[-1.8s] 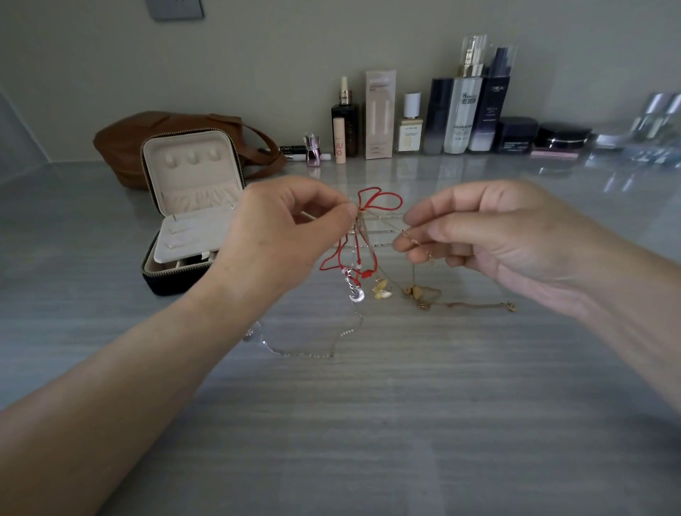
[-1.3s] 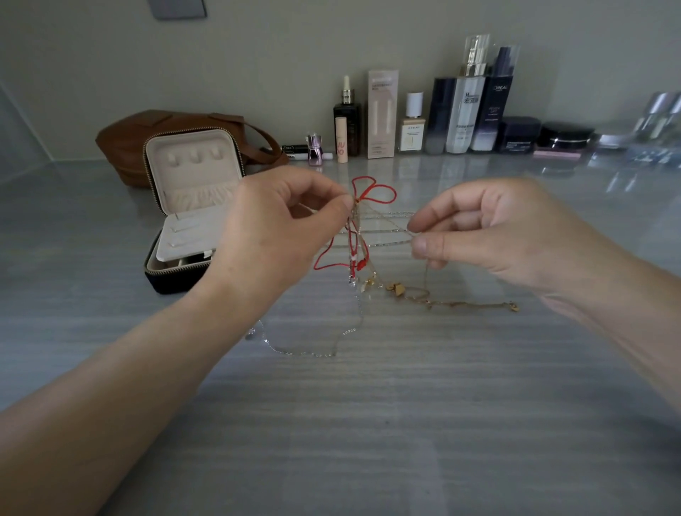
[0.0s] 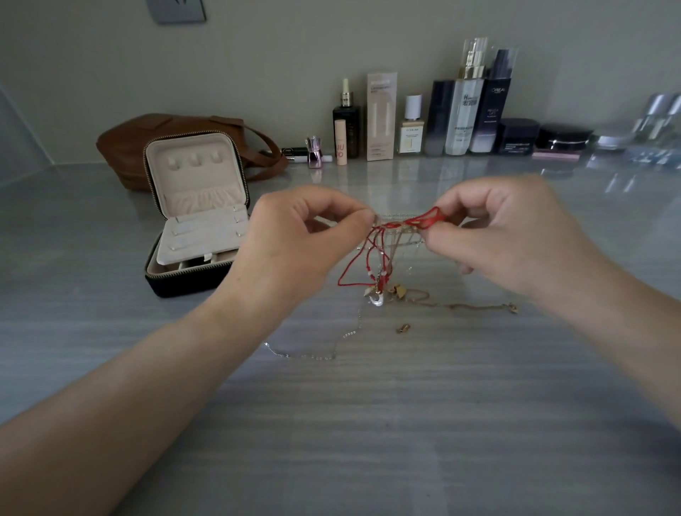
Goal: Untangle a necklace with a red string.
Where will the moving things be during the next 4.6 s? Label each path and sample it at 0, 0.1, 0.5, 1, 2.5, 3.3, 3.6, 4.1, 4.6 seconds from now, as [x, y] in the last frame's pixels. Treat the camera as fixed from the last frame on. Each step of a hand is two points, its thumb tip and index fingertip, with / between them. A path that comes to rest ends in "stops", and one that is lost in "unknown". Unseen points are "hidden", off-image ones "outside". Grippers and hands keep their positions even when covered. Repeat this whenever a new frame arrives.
tangled necklaces with red string: [381, 261] [380, 256] [388, 252] [390, 252] [379, 280] [379, 276] [370, 277] [377, 271] [375, 266]
left hand: [376, 208]/[378, 214] [364, 201]/[367, 210] [354, 193]/[359, 203] [352, 196]/[355, 206] [399, 237]/[387, 248] [368, 207]/[368, 230] [375, 242]/[359, 241] [373, 246]/[369, 227] [375, 228]/[370, 207]
right hand: [413, 230]/[410, 233] [416, 231]/[415, 238] [431, 238]/[429, 252] [430, 244]/[432, 264] [405, 213]/[404, 223] [391, 234]/[396, 244] [410, 216]/[403, 226] [408, 211]/[407, 222] [407, 189]/[395, 205]

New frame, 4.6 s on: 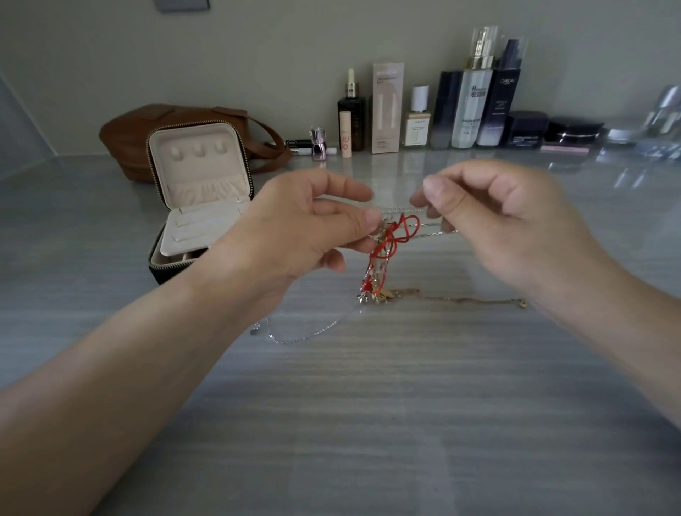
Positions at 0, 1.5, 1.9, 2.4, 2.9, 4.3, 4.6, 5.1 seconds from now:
tangled necklaces with red string: [382, 259] [374, 282] [381, 282] [395, 282] [381, 275] [389, 279] [388, 281] [387, 288]
left hand: [382, 220]/[378, 198] [393, 209]/[371, 197] [393, 207]/[372, 197] [402, 232]/[402, 232] [397, 212]/[381, 241] [399, 212]/[396, 222] [401, 212]/[395, 227] [405, 222]/[392, 241]
right hand: [416, 179]/[404, 196] [365, 247]/[377, 250] [368, 236]/[386, 251] [390, 212]/[408, 245] [409, 192]/[404, 234] [410, 200]/[401, 223] [398, 240]/[382, 235] [400, 251]/[380, 246]

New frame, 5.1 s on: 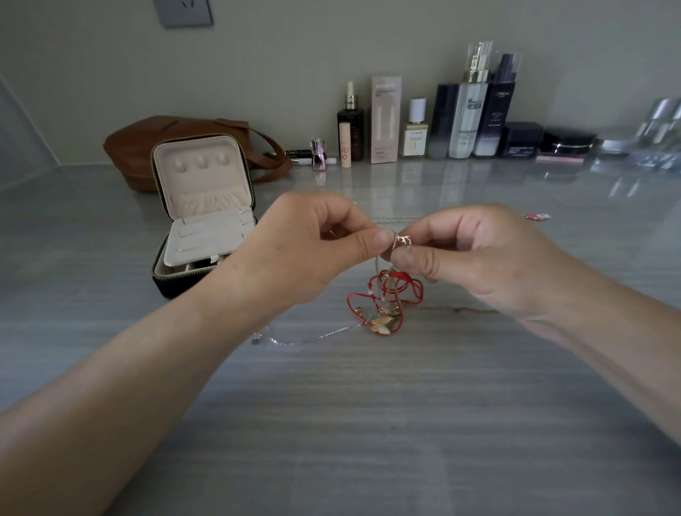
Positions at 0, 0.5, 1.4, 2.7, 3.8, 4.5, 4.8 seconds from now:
tangled necklaces with red string: [386, 299] [391, 293] [384, 300] [393, 288] [394, 297] [383, 280] [366, 274]
left hand: [403, 234]/[391, 254] [396, 241]/[383, 252] [398, 228]/[391, 248] [388, 229]/[390, 240] [380, 243]/[371, 252] [357, 170]/[352, 198] [353, 167]/[348, 198]
right hand: [398, 263]/[379, 258] [392, 245]/[399, 246] [376, 253]/[396, 248] [402, 222]/[412, 236] [425, 191]/[429, 209] [434, 182]/[423, 208] [426, 233]/[472, 224]

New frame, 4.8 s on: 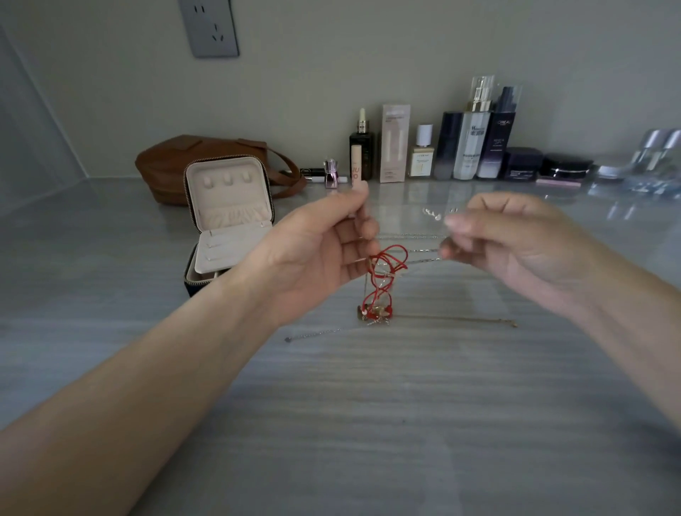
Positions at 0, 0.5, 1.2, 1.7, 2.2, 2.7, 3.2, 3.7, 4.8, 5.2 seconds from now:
tangled necklaces with red string: [381, 284] [389, 281] [383, 273] [395, 315] [420, 330] [409, 327] [396, 310] [393, 298] [401, 290] [402, 289]
left hand: [371, 191]/[367, 217] [386, 231]/[384, 243] [356, 191]/[359, 204] [397, 298]/[400, 292] [411, 347]/[420, 335] [397, 341]/[410, 336] [372, 288]/[389, 282] [350, 258]/[362, 248] [414, 252]/[424, 255] [405, 243]/[414, 249]
right hand: [434, 249]/[474, 242] [542, 152]/[498, 155] [511, 176]/[475, 176] [538, 182]/[520, 218] [509, 402]/[538, 400] [418, 354]/[430, 342] [460, 328]/[467, 329] [424, 280]/[433, 292] [426, 247]/[431, 248] [423, 260]/[428, 265]

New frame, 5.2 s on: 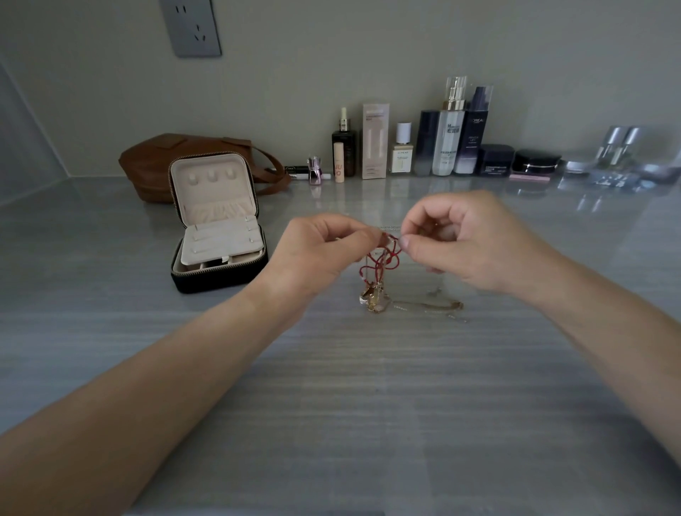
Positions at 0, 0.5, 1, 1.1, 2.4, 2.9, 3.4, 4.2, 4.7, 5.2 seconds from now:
tangled necklaces with red string: [377, 273] [334, 243] [343, 246] [342, 248] [363, 291] [354, 286] [378, 285] [383, 267] [397, 250] [396, 281]
left hand: [379, 232]/[386, 236] [326, 210]/[335, 217] [342, 226]/[343, 240] [342, 226]/[347, 238] [377, 259]/[379, 265] [370, 243]/[370, 248] [404, 274]/[388, 266] [381, 246]/[379, 242] [364, 247]/[383, 250] [398, 265]/[404, 253]
right hand: [395, 247]/[399, 251] [408, 224]/[415, 233] [431, 201]/[448, 211] [425, 202]/[457, 218] [379, 291]/[386, 294] [368, 287]/[372, 290] [381, 238]/[379, 248] [387, 227]/[401, 231] [420, 189]/[421, 202] [388, 216]/[390, 231]

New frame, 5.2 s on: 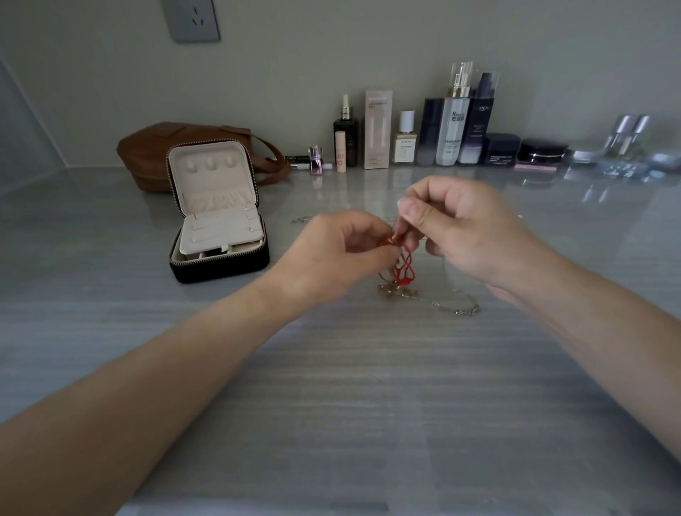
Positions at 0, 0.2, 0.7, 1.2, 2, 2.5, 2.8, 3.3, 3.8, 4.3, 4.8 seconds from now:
tangled necklaces with red string: [399, 270] [394, 261] [383, 267] [382, 276] [384, 248] [389, 265] [386, 269] [380, 272] [380, 277] [383, 268] [383, 268]
left hand: [401, 254]/[408, 242] [393, 237]/[402, 236] [390, 238]/[392, 240] [381, 241]/[392, 253] [359, 227]/[362, 234] [397, 222]/[384, 211] [388, 244]/[398, 239] [384, 237]/[388, 246] [378, 241]/[384, 258] [396, 246]/[387, 255] [400, 271]/[397, 254]
right hand: [392, 203]/[394, 218] [399, 194]/[404, 207] [383, 223]/[388, 228] [382, 245]/[383, 240] [406, 228]/[406, 224] [395, 228]/[394, 226] [391, 236]/[393, 236] [389, 232]/[392, 232] [388, 253]/[380, 256] [391, 255]/[379, 243] [379, 252]/[380, 243]

